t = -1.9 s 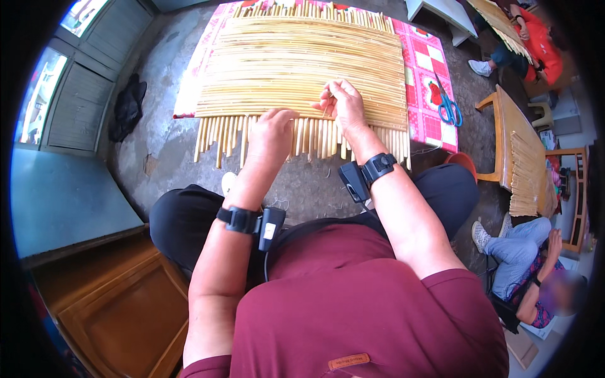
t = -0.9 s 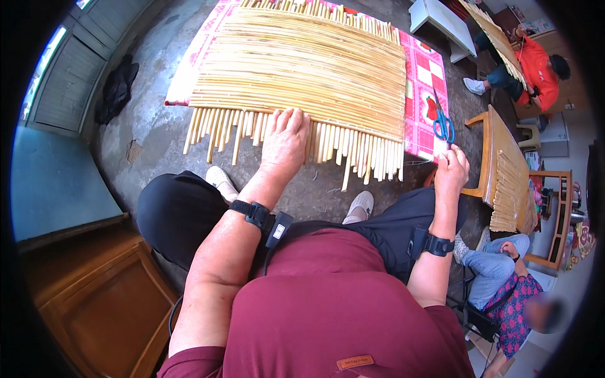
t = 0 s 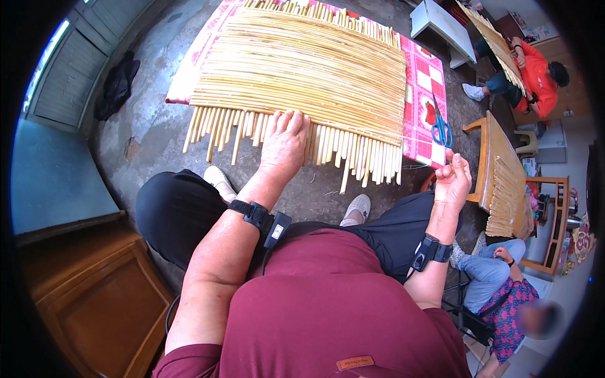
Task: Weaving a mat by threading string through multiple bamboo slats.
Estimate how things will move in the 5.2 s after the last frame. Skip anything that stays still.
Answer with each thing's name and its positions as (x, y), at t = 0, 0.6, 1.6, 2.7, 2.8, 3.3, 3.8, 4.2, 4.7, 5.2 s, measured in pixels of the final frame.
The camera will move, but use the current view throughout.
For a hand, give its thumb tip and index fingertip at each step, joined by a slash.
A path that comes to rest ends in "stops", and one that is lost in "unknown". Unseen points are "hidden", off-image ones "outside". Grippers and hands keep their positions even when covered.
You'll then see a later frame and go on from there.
thin white string with needle: (418, 166) (417, 166) (344, 128) (333, 124) (333, 124) hidden hidden hidden hidden hidden
right hand: (460, 153)/(456, 154) (465, 156)/(459, 156) (355, 125)/(354, 127) (341, 117)/(342, 120) (341, 116)/(342, 120) (342, 117)/(342, 121) (341, 114)/(339, 118) (336, 112)/(333, 115) (335, 111)/(332, 113) (342, 112)/(340, 114)

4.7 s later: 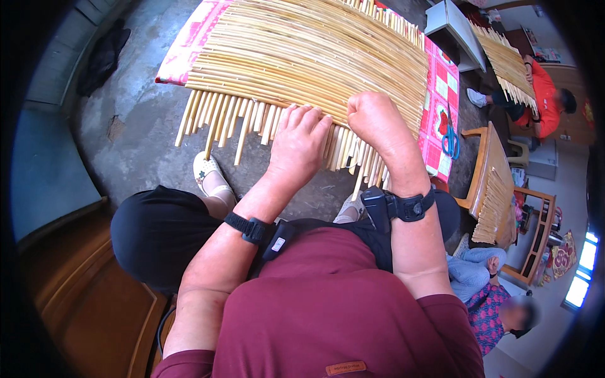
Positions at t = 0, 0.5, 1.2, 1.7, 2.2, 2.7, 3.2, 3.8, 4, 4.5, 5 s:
bamboo slat mat: (314, 59) (314, 59) (314, 59) (314, 59) (314, 59) (321, 70) (317, 69) (318, 67) (321, 64) (331, 74) (346, 72)
left hand: (315, 129)/(326, 112) outside outside (331, 214)/(320, 213) (321, 159)/(323, 148) (320, 159)/(321, 154) (321, 161)/(322, 157) (322, 161)/(325, 155) (323, 158)/(328, 153) (308, 226)/(300, 209) (306, 166)/(328, 133)
right hand: (358, 112)/(353, 114) (364, 114)/(360, 116) (363, 111)/(359, 113) (358, 110)/(353, 113) (354, 113)/(348, 114) (346, 122)/(341, 123) (342, 124)/(338, 123) (326, 131)/(329, 114) (331, 124)/(332, 112) (410, 162)/(416, 158) (420, 170)/(413, 158)

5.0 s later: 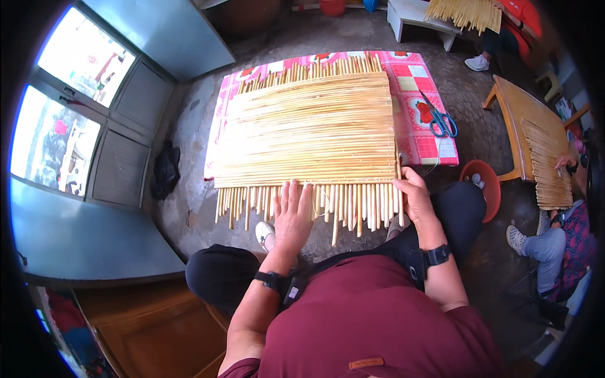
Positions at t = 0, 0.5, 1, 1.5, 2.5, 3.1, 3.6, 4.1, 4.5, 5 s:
bamboo slat mat: (307, 132) (181, 83) (300, 139) stops
thin white string with needle: hidden hidden hidden hidden (282, 182) (256, 175) (260, 156) (285, 175) (296, 166) (285, 166)
left hand: (308, 212)/(305, 184) (201, 160)/(210, 149) (271, 196)/(280, 187) (270, 208)/(269, 209) (293, 203)/(285, 189) (290, 199)/(281, 187) (288, 196)/(282, 184) (287, 197)/(283, 185) (267, 201)/(262, 191) (263, 202)/(276, 198)
right hand: (398, 174)/(391, 166) (357, 168)/(339, 157) (333, 189)/(331, 183) (303, 179)/(298, 170) (285, 180)/(285, 177) (252, 148)/(256, 153) (281, 115)/(279, 114) (293, 169)/(296, 167) (317, 153)/(316, 156) (289, 174)/(288, 170)

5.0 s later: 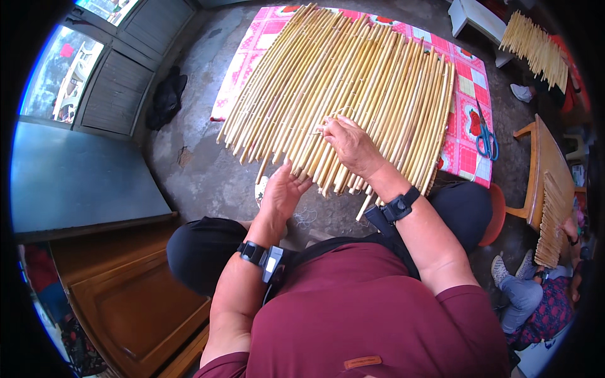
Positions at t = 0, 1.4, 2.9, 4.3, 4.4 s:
bamboo slat mat: (340, 94) (347, 94) (339, 95) (329, 76) (311, 66)
thin white string with needle: (326, 123) (341, 110) hidden (321, 120) (311, 113)
left hand: (285, 157)/(298, 155) (312, 161)/(316, 148) (316, 154)/(318, 145) (306, 149)/(303, 127) (295, 145)/(291, 122)
right hand: (328, 134)/(329, 128) (332, 139)/(332, 134) (319, 97)/(319, 93) (346, 115)/(346, 119) (339, 114)/(338, 118)

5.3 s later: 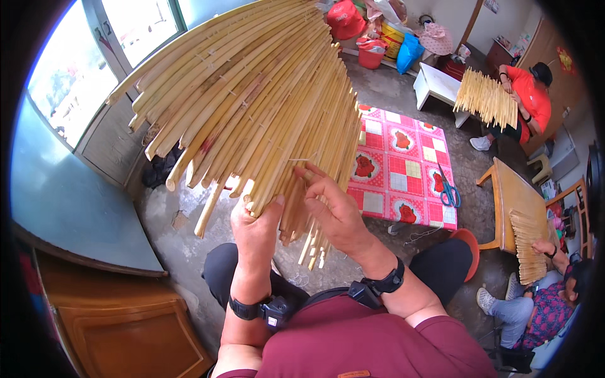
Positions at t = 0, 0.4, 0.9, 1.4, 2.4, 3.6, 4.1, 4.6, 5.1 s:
bamboo slat mat: (260, 109) (287, 98) (299, 97) (296, 99) (301, 99) (380, 159) (357, 180) stops
thin white string with needle: (299, 161) (318, 172) (326, 170) (328, 169) (333, 171) hidden hidden hidden hidden
left hand: (278, 195)/(277, 183) (296, 197)/(294, 188) (303, 200)/(300, 187) (307, 201)/(306, 190) (314, 203)/(315, 194) (358, 226)/(364, 207) (353, 244)/(357, 234) (335, 215)/(334, 192) unknown
right hand: (305, 200)/(308, 198) (339, 195)/(342, 194) (342, 199)/(335, 182) (341, 196)/(335, 178) (347, 200)/(341, 181) (378, 214)/(373, 206) (374, 231)/(370, 224) (371, 232)/(368, 226) (368, 234)/(365, 229)

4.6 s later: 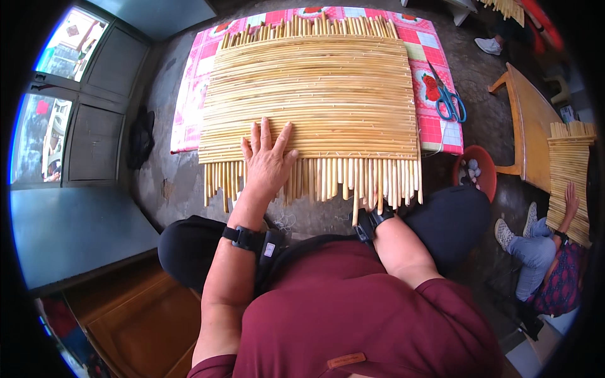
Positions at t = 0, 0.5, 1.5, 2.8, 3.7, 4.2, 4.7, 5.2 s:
bamboo slat mat: (310, 102) (310, 102) (310, 102) (319, 53) (106, 92) (133, 92) (282, 107) (269, 112)
thin white string with needle: hidden hidden hidden hidden (164, 162) (175, 152) (269, 146) (271, 149)
right hand: (346, 162)/(343, 154) (344, 164)/(341, 157) (345, 166)/(344, 158) (374, 124)/(355, 105) (199, 188)/(187, 172) (214, 161)/(204, 146) (281, 145)/(274, 137) (283, 149)/(277, 146)

